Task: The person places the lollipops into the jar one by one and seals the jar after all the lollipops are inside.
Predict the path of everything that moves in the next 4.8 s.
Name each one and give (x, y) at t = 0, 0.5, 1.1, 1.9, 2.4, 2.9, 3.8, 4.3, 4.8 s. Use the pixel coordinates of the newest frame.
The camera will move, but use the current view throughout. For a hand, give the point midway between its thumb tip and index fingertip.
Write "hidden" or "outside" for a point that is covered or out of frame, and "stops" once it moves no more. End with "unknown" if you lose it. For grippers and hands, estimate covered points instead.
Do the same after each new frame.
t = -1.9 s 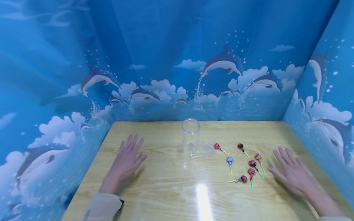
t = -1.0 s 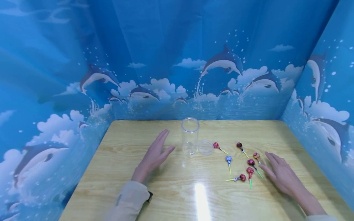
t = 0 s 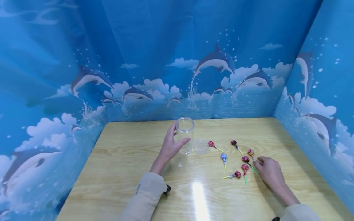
orange-wrapped lollipop with green stick: (252, 155) (252, 154) (252, 154) (251, 146) (245, 140) (236, 132) (212, 118) (199, 117) (190, 120)
right hand: (256, 161) (254, 162) (255, 162) (255, 155) (253, 145) (244, 134) (218, 118) (204, 115) (194, 116)

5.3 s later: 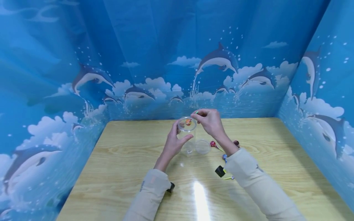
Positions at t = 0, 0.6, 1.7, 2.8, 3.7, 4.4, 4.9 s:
orange-wrapped lollipop with green stick: (189, 122) (187, 125) hidden (190, 146) stops
right hand: (191, 116) (187, 119) (187, 121) (225, 129) (254, 149) (257, 163) (256, 170)

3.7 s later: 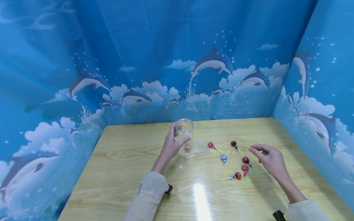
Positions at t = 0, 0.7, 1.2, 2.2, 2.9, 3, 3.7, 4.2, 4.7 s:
dark red lollipop with green stick: (247, 162) (247, 162) (247, 162) (246, 162) (249, 156) (249, 154) (242, 142) (234, 134) (224, 125)
right hand: (250, 148) (254, 163) (254, 169) (254, 172) (259, 160) (259, 156) (250, 138) (241, 128) (231, 117)

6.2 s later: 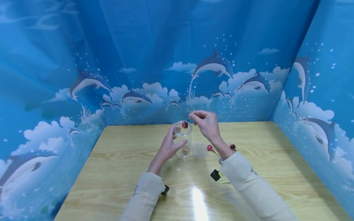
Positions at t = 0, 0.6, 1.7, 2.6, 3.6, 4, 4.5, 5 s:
dark red lollipop with green stick: (186, 123) (182, 129) (179, 151) stops
right hand: (189, 115) (183, 120) (181, 122) (199, 122) (242, 139) (251, 149) (248, 153) (243, 155)

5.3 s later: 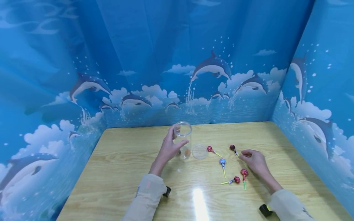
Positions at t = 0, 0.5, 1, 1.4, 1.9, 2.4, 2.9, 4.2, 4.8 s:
dark brown lollipop with yellow stick: (234, 149) (234, 149) (234, 149) (233, 149) (233, 141) (227, 129) (218, 124) (194, 120) (187, 127)
right hand: (240, 155) (238, 156) (238, 157) (239, 157) (240, 143) (235, 129) (225, 120) (199, 113) (187, 119)

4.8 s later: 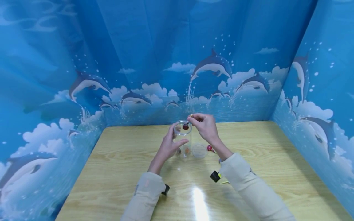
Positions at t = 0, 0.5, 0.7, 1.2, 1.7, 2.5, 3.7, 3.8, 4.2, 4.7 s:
dark brown lollipop with yellow stick: (186, 126) (185, 128) (185, 129) (182, 148) stops
right hand: (187, 119) (185, 121) (185, 121) (184, 123) (185, 121) (205, 128) (246, 159) (246, 163) (248, 175) (246, 179)

